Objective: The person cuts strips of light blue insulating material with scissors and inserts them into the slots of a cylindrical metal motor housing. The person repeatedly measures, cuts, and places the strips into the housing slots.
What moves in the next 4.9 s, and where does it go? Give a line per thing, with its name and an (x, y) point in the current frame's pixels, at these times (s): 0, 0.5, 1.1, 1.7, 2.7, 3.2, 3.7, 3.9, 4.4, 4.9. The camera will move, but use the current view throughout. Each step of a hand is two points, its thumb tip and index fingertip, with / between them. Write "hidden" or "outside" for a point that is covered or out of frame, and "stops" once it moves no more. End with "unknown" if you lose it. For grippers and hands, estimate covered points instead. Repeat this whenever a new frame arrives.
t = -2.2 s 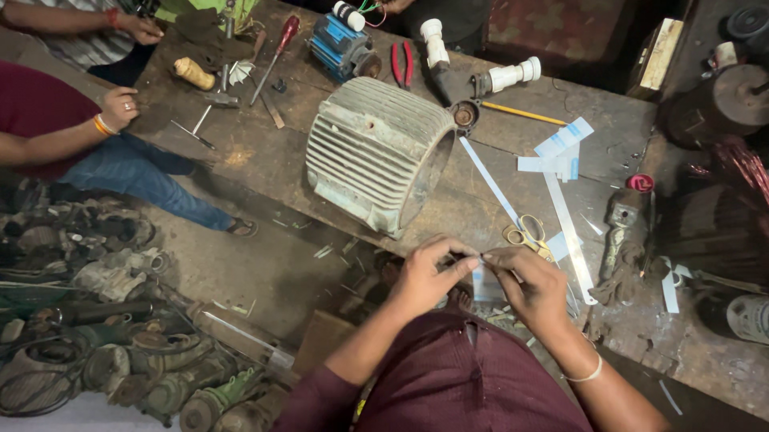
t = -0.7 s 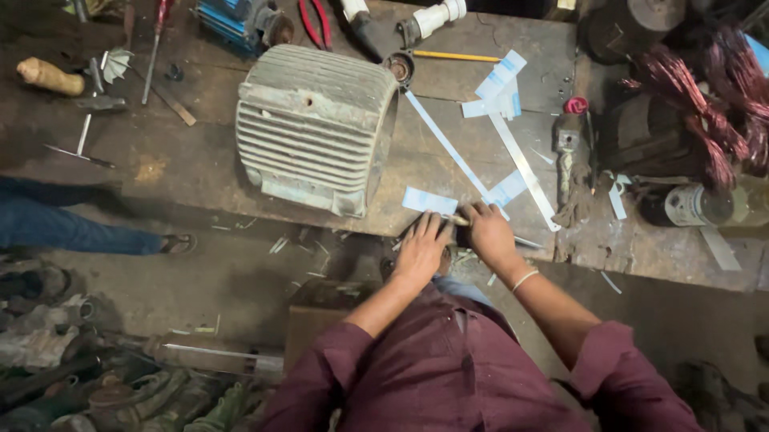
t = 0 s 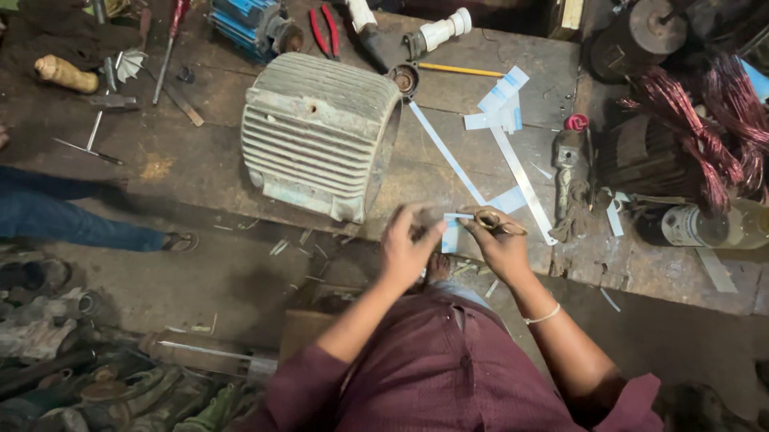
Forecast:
gold-handled scissors: (497, 224) (492, 227) (471, 233) (482, 212) (486, 185) stops
light blue insulation strip: (454, 233) (448, 236) (420, 209) (424, 208) (388, 154) (383, 153) (378, 153) (376, 153) hidden hidden
left hand: (445, 229)/(436, 217) (450, 212)/(446, 204) (433, 247)/(439, 223) (439, 241)/(446, 228) (386, 215)/(378, 213) (355, 225)/(349, 222) (311, 219)/(307, 218) (255, 184)/(256, 187) (263, 154)/(267, 153) (272, 144)/(279, 149)
right hand: (465, 220)/(466, 214) (467, 222)/(472, 219) (463, 217)/(462, 206) (468, 212)/(465, 202) (381, 156)/(385, 151) (367, 158)/(368, 135) (374, 157)/(371, 141) (377, 161)/(378, 150) (377, 162)/(374, 152) (387, 165)/(370, 142)

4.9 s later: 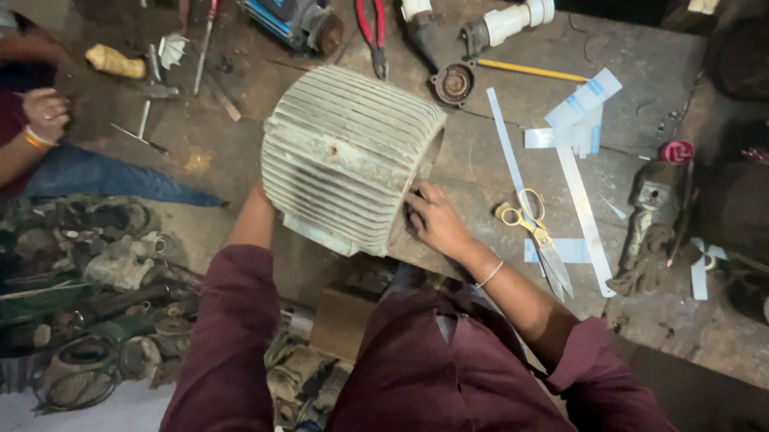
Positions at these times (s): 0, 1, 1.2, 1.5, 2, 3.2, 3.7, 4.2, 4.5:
light blue insulation strip: (583, 100) (476, 262) (433, 317) (448, 337) (448, 349) (457, 334) (453, 359) (460, 383) (486, 353)
left hand: (308, 158)/(316, 159) (408, 338)/(394, 303) (440, 322)/(433, 302) (447, 334)/(444, 319) (448, 331)/(451, 324) (443, 361)/(437, 330) (441, 354)/(448, 350) (455, 379)/(452, 367) (475, 359)/(478, 351)
right hand: (416, 216)/(399, 192) (473, 281)/(494, 231) (443, 340)/(447, 305) (471, 340)/(471, 323) (469, 346)/(474, 336) (486, 337)/(489, 316) (461, 385)/(470, 378) (479, 381)/(478, 376) (495, 358)/(501, 354)

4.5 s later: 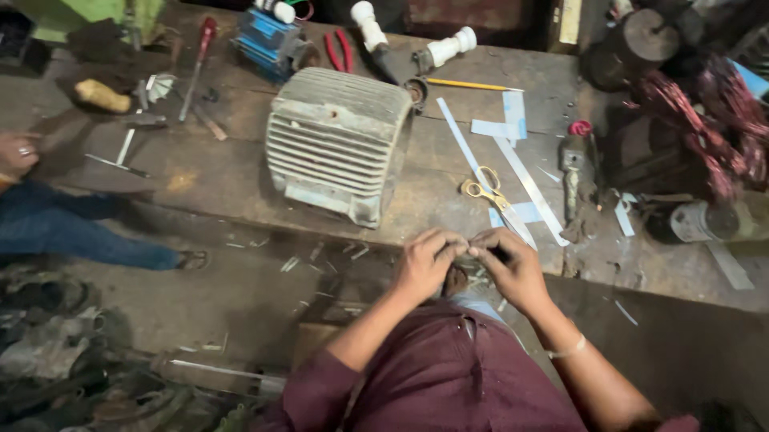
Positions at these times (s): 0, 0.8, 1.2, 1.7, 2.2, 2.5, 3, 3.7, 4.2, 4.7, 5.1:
gold-handled scissors: (495, 198) (487, 219) (480, 218) (479, 206) (507, 223) (491, 220) (475, 244) (488, 203) stops
light blue insulation strip: (466, 252) (433, 208) (436, 212) (420, 214) (464, 231) (420, 210) (432, 217) (435, 208) (388, 177) (382, 180) (377, 175)
left hand: (459, 248)/(460, 243) (450, 247)/(455, 225) (447, 246)/(456, 226) (444, 230)/(461, 216) (460, 216)/(456, 213) (452, 228)/(452, 225) (442, 254)/(445, 241) (425, 199)/(423, 193) (369, 225)/(362, 221) (325, 237)/(323, 237) (242, 169)/(248, 172)
right hand: (475, 253)/(478, 249) (477, 216)/(473, 206) (471, 219)/(471, 212) (472, 208)/(478, 207) (478, 220)/(481, 223) (480, 218)/(488, 209) (469, 232)/(462, 219) (435, 224)/(438, 195) (380, 177)/(381, 172) (380, 189)/(379, 175) (378, 184)/(378, 174)

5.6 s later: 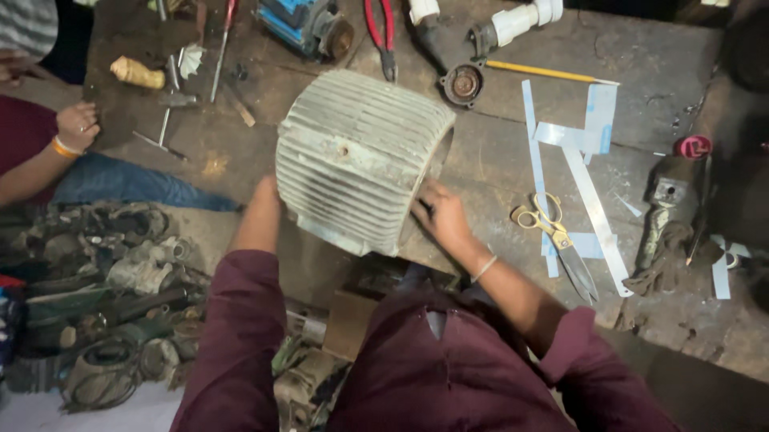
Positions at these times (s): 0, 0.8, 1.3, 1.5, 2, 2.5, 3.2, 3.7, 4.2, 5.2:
light blue insulation strip: (577, 245) (577, 245) (577, 245) (577, 245) (577, 245) (577, 245) (577, 245) (577, 245) (589, 277) (524, 314)
pale blue insulation strip: (562, 136) (562, 136) (562, 136) (562, 136) (562, 136) (569, 132) (580, 162) stops
left hand: (315, 165)/(325, 168) (310, 148)/(327, 139) (318, 157)/(332, 146) (310, 157)/(327, 150) (304, 155)/(321, 153) (302, 146)/(316, 146) (215, 293)/(234, 288) (467, 320)/(466, 309) (528, 332)/(531, 312) (517, 341)/(521, 333)
right hand: (411, 205)/(410, 193) (425, 224)/(418, 201) (426, 225)/(416, 203) (426, 226)/(415, 206) (429, 221)/(424, 195) (556, 140)/(565, 126) (614, 230)/(619, 209) (560, 345)/(598, 304) (587, 340)/(584, 318) (537, 403)/(534, 393)

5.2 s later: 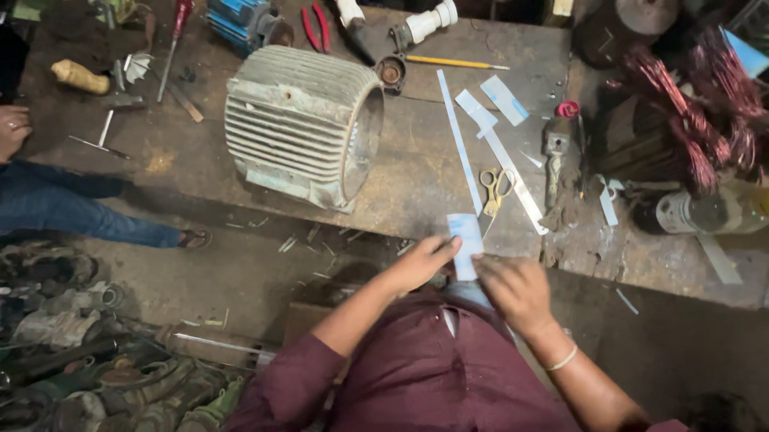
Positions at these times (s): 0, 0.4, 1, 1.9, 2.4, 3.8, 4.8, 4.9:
gold-handled scissors: (494, 196) (494, 196) (494, 196) (494, 196) (494, 196) (494, 196) (503, 180) (481, 177)
light blue insulation strip: (465, 246) (456, 240) (464, 241) (466, 250) (449, 236) (455, 249) (432, 187) (432, 187)
left hand: (459, 244)/(463, 246) (462, 238)/(455, 223) (457, 244)/(460, 238) (441, 265)/(437, 259) (428, 262)/(427, 239) (439, 228)/(435, 224) (438, 221)/(447, 197) (439, 219)/(450, 194)
right hand: (481, 280)/(476, 263) (471, 232)/(472, 216) (483, 255)/(484, 245) (461, 253)/(466, 246) (453, 247)/(466, 232) (456, 237)/(458, 229) (497, 173)/(503, 164) (481, 176)/(489, 164)

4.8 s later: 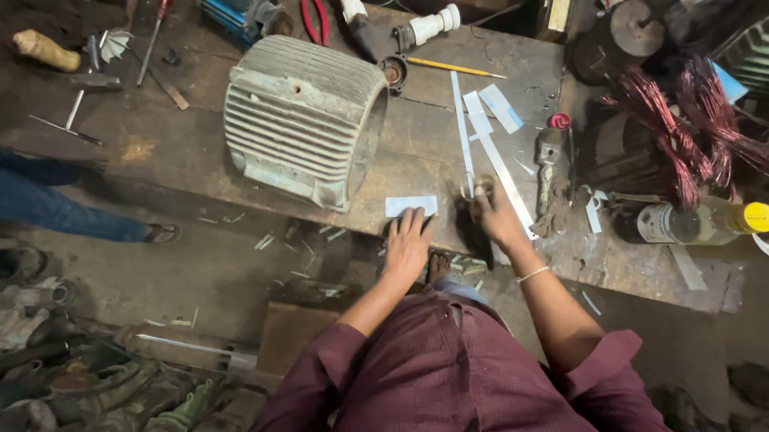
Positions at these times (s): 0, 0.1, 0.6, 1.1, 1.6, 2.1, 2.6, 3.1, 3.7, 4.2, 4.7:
gold-handled scissors: (483, 202) (464, 197) (470, 202) (460, 199) (462, 233) (457, 209) (460, 230) (444, 192) (460, 200) stops
light blue insulation strip: (411, 206) (411, 206) (413, 207) (394, 214) (441, 250) (406, 214) (404, 209) (415, 226) (386, 168) (356, 160) hidden
left hand: (423, 239)/(432, 215) (423, 237)/(434, 213) (427, 233)/(435, 217) (427, 221)/(445, 203) (435, 226)/(433, 227) (435, 230)/(432, 222) (421, 245)/(423, 230) (407, 215)/(417, 199) (368, 201)/(363, 194) (321, 227)/(319, 223) (222, 172)/(223, 173)
right hand: (478, 194)/(482, 186) (464, 197)/(471, 186) (457, 205)/(456, 191) (451, 196)/(460, 200) (452, 236)/(453, 233) (453, 212)/(460, 199) (446, 225)/(438, 210) (448, 203)/(461, 179) (383, 176)/(382, 161) (342, 160)/(345, 154) (344, 170)/(345, 160)

